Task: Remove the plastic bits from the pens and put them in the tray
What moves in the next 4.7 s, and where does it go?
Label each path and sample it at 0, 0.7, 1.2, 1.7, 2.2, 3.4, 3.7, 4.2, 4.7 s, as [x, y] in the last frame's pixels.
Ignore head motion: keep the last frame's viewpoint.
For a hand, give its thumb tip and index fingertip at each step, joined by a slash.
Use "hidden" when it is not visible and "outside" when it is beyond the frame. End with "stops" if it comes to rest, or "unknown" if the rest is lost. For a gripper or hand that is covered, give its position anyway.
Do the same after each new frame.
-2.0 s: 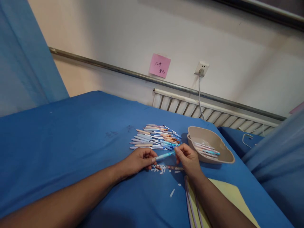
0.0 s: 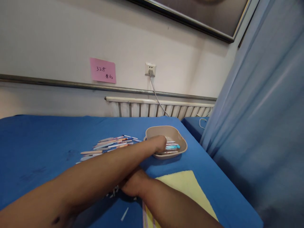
turquoise pen: [172, 147] [171, 149] [169, 155] stops
thin white pen refill: hidden hidden hidden hidden [111, 177] [111, 180] [119, 172] [119, 168] [106, 187]
short lavender pen cap section: hidden hidden [87, 187] [87, 187] [87, 187] [87, 187] [84, 185] [87, 187] [91, 196]
left hand: [165, 152]/[165, 149] [166, 146]/[166, 145] [82, 178]/[85, 178] [77, 174]/[80, 175] [86, 189]/[92, 185] [85, 189]/[86, 189] [83, 186]/[84, 187] [86, 189]/[92, 188] [90, 199]/[93, 202]
right hand: [118, 179]/[104, 175] [116, 179]/[107, 179] [131, 157]/[132, 164] [123, 176]/[123, 180] [123, 182]/[117, 175] [123, 180]/[121, 182] [129, 162]/[131, 165] [129, 160]/[130, 163] [113, 178]/[118, 182]

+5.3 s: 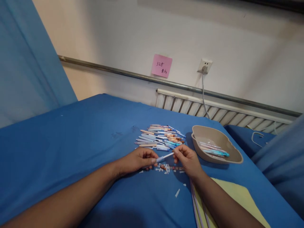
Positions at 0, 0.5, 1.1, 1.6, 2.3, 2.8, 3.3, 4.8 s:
thin white pen refill: [167, 155] [175, 146] [173, 148] [176, 145] [173, 146] [169, 149] [171, 149] [177, 145]
short lavender pen cap section: [160, 159] [143, 147] [150, 147] [147, 143] [153, 147] [154, 150] [157, 152] [152, 138]
left hand: [159, 162]/[159, 163] [151, 149]/[150, 149] [153, 151]/[154, 152] [154, 148]/[151, 151] [152, 148]/[152, 146] [157, 152]/[157, 154] [156, 152]/[157, 154] [157, 143]/[154, 146]
right hand: [174, 150]/[174, 155] [184, 141]/[184, 147] [182, 143]/[181, 148] [185, 140]/[184, 146] [184, 141]/[182, 146] [180, 144]/[180, 149] [182, 143]/[181, 148] [187, 138]/[185, 146]

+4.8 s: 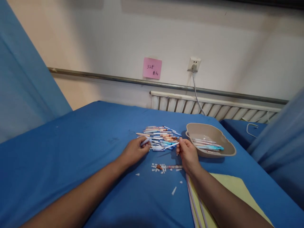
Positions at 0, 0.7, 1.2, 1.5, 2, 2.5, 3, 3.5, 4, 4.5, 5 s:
short lavender pen cap section: [146, 141] [152, 151] [157, 158] [160, 162] stops
lavender pen barrel: hidden hidden hidden hidden hidden hidden [149, 134] [146, 148] [148, 152] stops
left hand: [152, 145]/[149, 148] [157, 143]/[156, 143] [156, 137]/[155, 140] [155, 135]/[154, 138] [156, 142]/[154, 144] [155, 145]/[155, 146] [154, 137]/[152, 139] [155, 151]/[152, 153] [156, 155]/[154, 157] stops

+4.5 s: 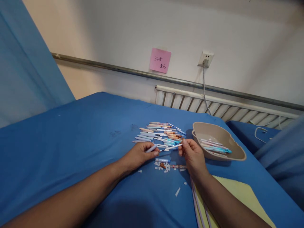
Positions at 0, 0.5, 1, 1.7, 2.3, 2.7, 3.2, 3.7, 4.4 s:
thin white pen refill: [174, 147] [174, 147] [172, 149] [172, 153] [175, 149] [178, 147] [177, 148] [175, 150] [164, 151]
lavender pen barrel: [152, 149] [151, 149] [152, 150] [153, 152] [153, 148] [153, 153] [154, 155] [154, 157] [156, 155]
left hand: [161, 154]/[158, 154] [160, 154]/[158, 155] [160, 155]/[158, 155] [163, 157]/[160, 158] [161, 149]/[161, 153] [163, 155]/[159, 162] [163, 159]/[159, 165] [162, 161]/[158, 166] [163, 156]/[163, 162]
right hand: [184, 140]/[182, 145] [184, 141]/[182, 146] [180, 142]/[180, 147] [173, 149]/[175, 154] [179, 143]/[178, 149] [182, 142]/[181, 147] [180, 143]/[179, 148] [178, 144]/[177, 150] [174, 148]/[170, 150]

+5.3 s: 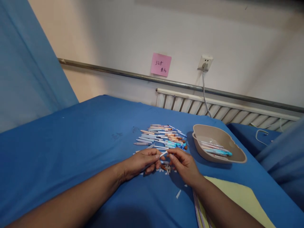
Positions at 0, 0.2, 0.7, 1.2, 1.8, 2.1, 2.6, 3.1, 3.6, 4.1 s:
thin white pen refill: [163, 154] [160, 146] [152, 141] [152, 141] [157, 143] [156, 144] [156, 144] [160, 149] [166, 157] [165, 162]
lavender pen barrel: [156, 159] [153, 152] [144, 151] [145, 155] [147, 157] [147, 157] [146, 158] [146, 161] [153, 164] [154, 164]
pink patterned pen section: [178, 168] [178, 168] [178, 168] [178, 168] [177, 167] [177, 158] [179, 152] [180, 150] [176, 154] [173, 160]
left hand: [162, 156]/[163, 160] [159, 149]/[160, 153] [152, 142]/[154, 145] [153, 143]/[155, 144] [155, 145]/[158, 149] [156, 146]/[158, 148] [156, 147]/[156, 149] [160, 151]/[159, 154] [165, 159]/[163, 162] [163, 160]/[165, 159]
right hand: [170, 157]/[165, 153] [170, 157]/[167, 154] [177, 150]/[175, 152] [176, 155]/[177, 158] [178, 168]/[177, 165] [177, 158]/[176, 157] [176, 151]/[178, 153] [180, 148]/[179, 149] [176, 153]/[176, 154] [171, 160]/[170, 159]

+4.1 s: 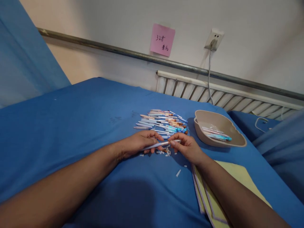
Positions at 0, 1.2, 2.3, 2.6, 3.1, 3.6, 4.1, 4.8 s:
thin white pen refill: [164, 144] hidden hidden hidden hidden [154, 123] [154, 123] [150, 123]
short lavender pen cap section: [163, 137] [163, 137] [163, 137] [163, 137] [163, 137] [163, 137] [163, 137] [157, 133]
lavender pen barrel: [152, 146] [155, 145] [158, 141] [159, 141] [155, 137] [143, 133] [143, 134] [139, 133]
pink patterned pen section: [173, 142] [172, 142] [177, 137] [176, 137] [178, 135] [175, 138] [172, 146] [172, 146]
left hand: [162, 142]/[164, 142] [161, 141]/[160, 139] [161, 139]/[158, 144] [162, 141]/[158, 145] [159, 136]/[157, 139] [154, 126]/[151, 129] [151, 126]/[152, 127] [150, 125]/[149, 126]
right hand: [170, 142]/[169, 142] [171, 143]/[170, 142] [177, 135]/[178, 138] [176, 136]/[176, 138] [178, 132]/[179, 135] [175, 138]/[175, 139] [174, 139]/[171, 138] [163, 137]/[160, 136]

